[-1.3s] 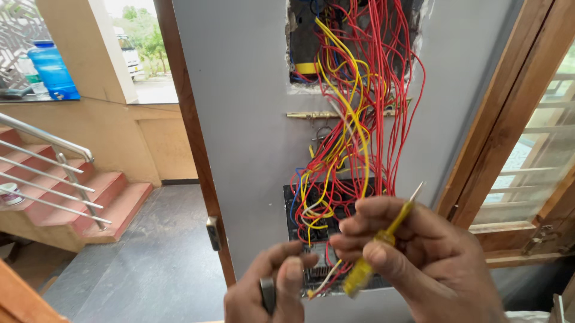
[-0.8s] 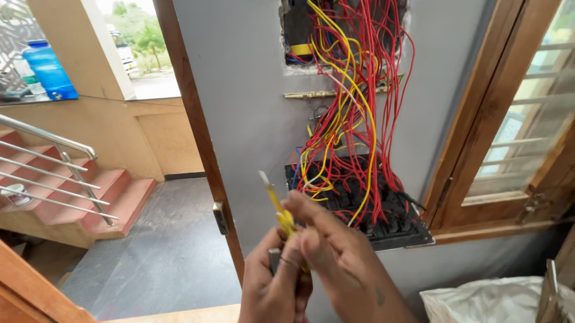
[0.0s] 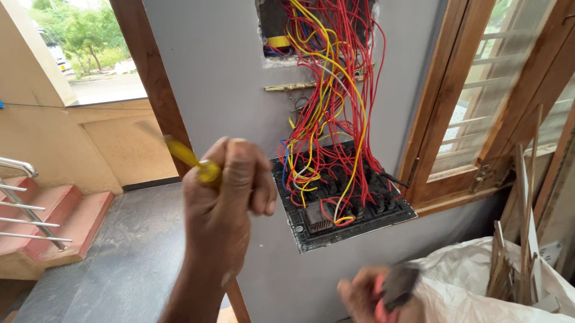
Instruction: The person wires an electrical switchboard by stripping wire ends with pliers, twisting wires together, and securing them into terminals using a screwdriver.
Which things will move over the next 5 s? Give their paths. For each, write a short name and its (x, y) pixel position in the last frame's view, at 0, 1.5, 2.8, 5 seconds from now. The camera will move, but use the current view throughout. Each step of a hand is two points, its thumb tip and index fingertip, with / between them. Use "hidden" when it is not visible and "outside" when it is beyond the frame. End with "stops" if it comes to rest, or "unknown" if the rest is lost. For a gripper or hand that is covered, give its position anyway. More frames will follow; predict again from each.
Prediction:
yellow tester screwdriver: (190, 159) (341, 128) (345, 147) (329, 266)
red-handled pliers: (392, 298) (408, 271) (366, 222) (376, 263)
yellow and red wire bunch: (362, 126) (350, 125) (314, 104) (333, 170)
left hand: (243, 147)/(263, 164) (345, 132)/(347, 125) (345, 157)/(337, 154) (356, 236)/(346, 211)
right hand: (348, 268)/(351, 266) (400, 269)/(369, 263) (358, 234)/(343, 240) (386, 280)/(356, 281)

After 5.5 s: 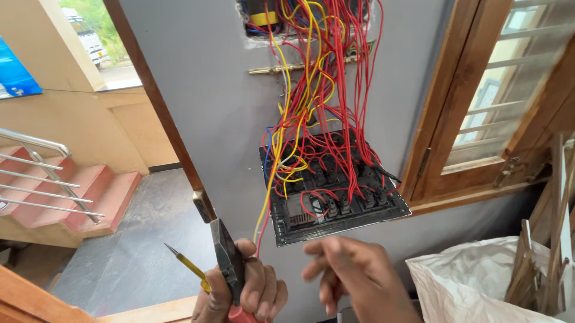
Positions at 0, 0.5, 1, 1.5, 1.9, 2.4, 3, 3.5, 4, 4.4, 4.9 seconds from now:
yellow tester screwdriver: (196, 271) (202, 275) (291, 249) (290, 247) (293, 244) (291, 241) (286, 245) (287, 244) (298, 235) (296, 229) (292, 229)
red-handled pliers: (235, 287) (237, 288) (320, 267) (320, 266) (322, 264) (321, 262) (311, 257) (315, 261) (330, 264) (329, 260) (323, 259)
yellow and red wire bunch: (277, 160) (347, 153) (351, 142) (351, 143) (335, 137) (331, 134) (334, 133) (331, 133) (333, 154) (334, 170) (330, 162)
left hand: (208, 275)/(252, 244) (216, 281)/(251, 261) (308, 244)/(313, 242) (307, 242)/(311, 241) (312, 240)/(315, 240) (310, 239)/(310, 236) (307, 238)/(300, 223) (307, 235)/(303, 223) (315, 232)/(319, 235) (315, 226)/(319, 228) (310, 226)/(315, 230)
right hand: (320, 255)/(298, 266) (340, 271)/(341, 262) (387, 233)/(387, 222) (362, 248)/(368, 236) (345, 232)/(355, 229) (349, 225)/(358, 219) (354, 233)/(361, 224) (357, 233)/(363, 223) (357, 231)/(363, 222) (356, 232)/(362, 225) (354, 234)/(360, 226)

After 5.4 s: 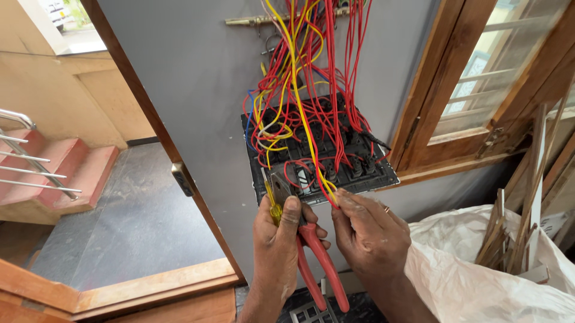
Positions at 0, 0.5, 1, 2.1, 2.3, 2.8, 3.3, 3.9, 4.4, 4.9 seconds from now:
yellow tester screwdriver: (272, 202) (271, 203) (272, 204) (278, 214) (278, 213) (224, 214) (285, 236) (290, 126) (280, 49) (331, 96)
red-handled pliers: (305, 233) (304, 232) (303, 232) (295, 252) (301, 250) (318, 205) (343, 140) (363, 175) (411, 195) (364, 203)
yellow and red wire bunch: (301, 112) (298, 108) (301, 106) (274, 116) (264, 109) (222, 85) (275, 97) (290, 135) (310, 91) (342, 119)
left hand: (291, 198)/(296, 202) (290, 198)/(296, 202) (289, 199)/(295, 203) (303, 212)/(310, 228) (310, 210)/(309, 224) (245, 197)/(267, 224) (306, 227)/(310, 259) (282, 106)/(307, 72) (276, 56)/(283, 53) (325, 103)/(322, 97)
right hand: (336, 206)/(341, 196) (333, 205)/(338, 194) (332, 199)/(339, 193) (313, 248)/(299, 243) (300, 241)/(286, 237) (298, 240)/(288, 243) (300, 170)/(300, 169) (319, 198)/(316, 191) (377, 204)/(358, 201) unknown

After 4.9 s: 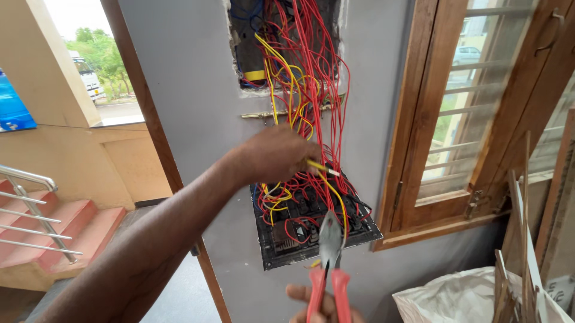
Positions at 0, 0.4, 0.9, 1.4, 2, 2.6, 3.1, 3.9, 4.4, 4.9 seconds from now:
yellow tester screwdriver: (316, 166) (308, 196) (314, 191) (313, 192) (323, 208) (321, 209) (321, 202) (311, 200) stops
red-handled pliers: (348, 248) (321, 254) (321, 251) (327, 248) (324, 250) (327, 251) (324, 246) (323, 244) (325, 244) (320, 245)
yellow and red wire bunch: (325, 182) (272, 137) (275, 137) (277, 137) (281, 143) (282, 146) (281, 145) (279, 147) (278, 150) (275, 150)
left hand: (312, 171)/(310, 167) (298, 195)/(301, 194) (306, 197)/(311, 199) (316, 204)/(310, 201) (308, 208)/(315, 210) (321, 215)/(315, 212) (320, 209)/(312, 210) (319, 203)/(316, 206) (312, 204)/(314, 207) (308, 205)/(314, 206)

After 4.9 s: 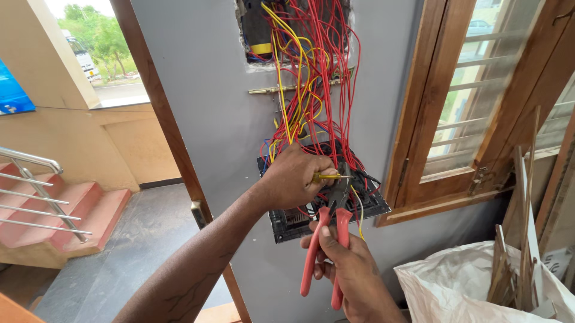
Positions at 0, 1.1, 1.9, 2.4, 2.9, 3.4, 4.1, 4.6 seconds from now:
yellow tester screwdriver: (325, 177) (324, 167) (322, 167) (321, 178) (321, 151) (331, 151) (287, 130) (291, 128)
red-handled pliers: (332, 220) (346, 213) (346, 198) (353, 198) (358, 172) (386, 175) (370, 154) (390, 137)
yellow and red wire bunch: (286, 124) (292, 118) (286, 122) (284, 121) (279, 120) (284, 114) (274, 96) (282, 96)
left hand: (320, 180)/(326, 181) (333, 171)/(334, 170) (328, 164)/(324, 164) (340, 196)/(313, 177) (343, 152)/(329, 155) (341, 146)/(326, 156) (308, 136)/(303, 135) (316, 124)/(320, 133)
right hand: (326, 226)/(311, 231) (336, 226)/(328, 229) (333, 209)/(339, 231) (342, 217)/(347, 229) (350, 196)/(358, 201) (375, 159)/(367, 162) (359, 165)/(347, 163) (342, 143)/(348, 147)

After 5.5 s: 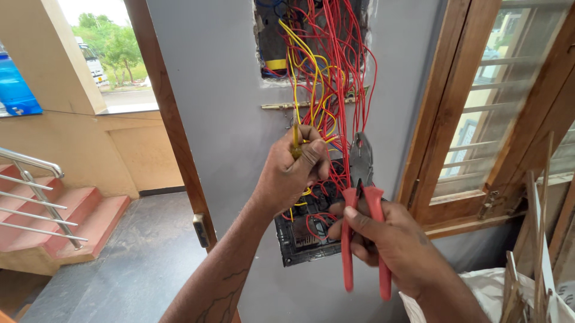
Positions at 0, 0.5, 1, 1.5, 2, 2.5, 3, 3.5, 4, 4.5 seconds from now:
yellow tester screwdriver: (296, 143) (314, 147) (311, 141) (316, 145) (326, 180) (338, 174) (335, 161) (322, 157) (305, 156) (307, 156)
red-handled pliers: (361, 199) (376, 193) (383, 185) (362, 179) (360, 191) (377, 191) (402, 163) (407, 160) (400, 181) (379, 196)
yellow and red wire bunch: (296, 109) (297, 119) (302, 114) (299, 116) (294, 133) (299, 135) (301, 129) (297, 125) stops
left hand: (323, 142)/(320, 151) (335, 144)/(335, 157) (335, 137)/(340, 146) (337, 143)/(335, 154) (350, 209)/(321, 178) (346, 164)/(323, 182) (339, 175)/(333, 152) (343, 164)/(331, 158) (330, 166)/(330, 174) (331, 171)/(335, 173)
right hand: (352, 210)/(337, 215) (361, 207)/(362, 198) (362, 193)/(365, 208) (354, 188)/(354, 192) (346, 208)/(351, 221) (367, 186)/(352, 208) (353, 178)/(363, 167) (354, 166)/(361, 162) (354, 170)/(363, 167) (350, 186)/(354, 179)

